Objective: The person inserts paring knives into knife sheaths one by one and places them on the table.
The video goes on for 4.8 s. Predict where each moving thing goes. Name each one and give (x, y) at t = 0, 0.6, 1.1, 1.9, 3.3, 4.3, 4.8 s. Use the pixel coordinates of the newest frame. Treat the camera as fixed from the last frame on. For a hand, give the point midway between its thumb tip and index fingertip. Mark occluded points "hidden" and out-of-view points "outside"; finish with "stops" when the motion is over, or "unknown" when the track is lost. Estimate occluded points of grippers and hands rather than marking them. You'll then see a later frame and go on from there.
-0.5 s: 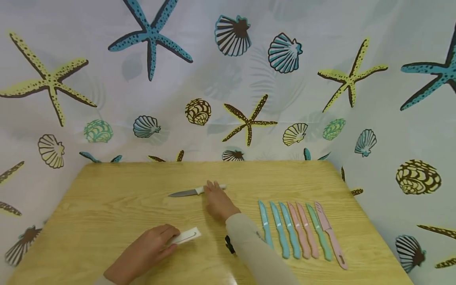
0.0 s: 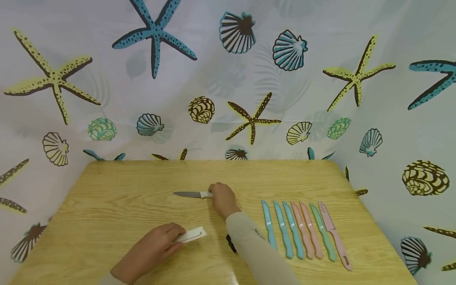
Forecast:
white-handled paring knife: (202, 195) (207, 192) (233, 205) (240, 237) hidden (241, 237) (225, 243)
white knife sheath: (189, 236) (189, 232) (190, 229) (189, 228) (189, 230) (189, 233) (198, 240)
left hand: (189, 235) (189, 230) (189, 228) (189, 225) (189, 227) (190, 231) (202, 235)
right hand: (213, 191) (219, 192) (244, 207) (252, 238) unknown

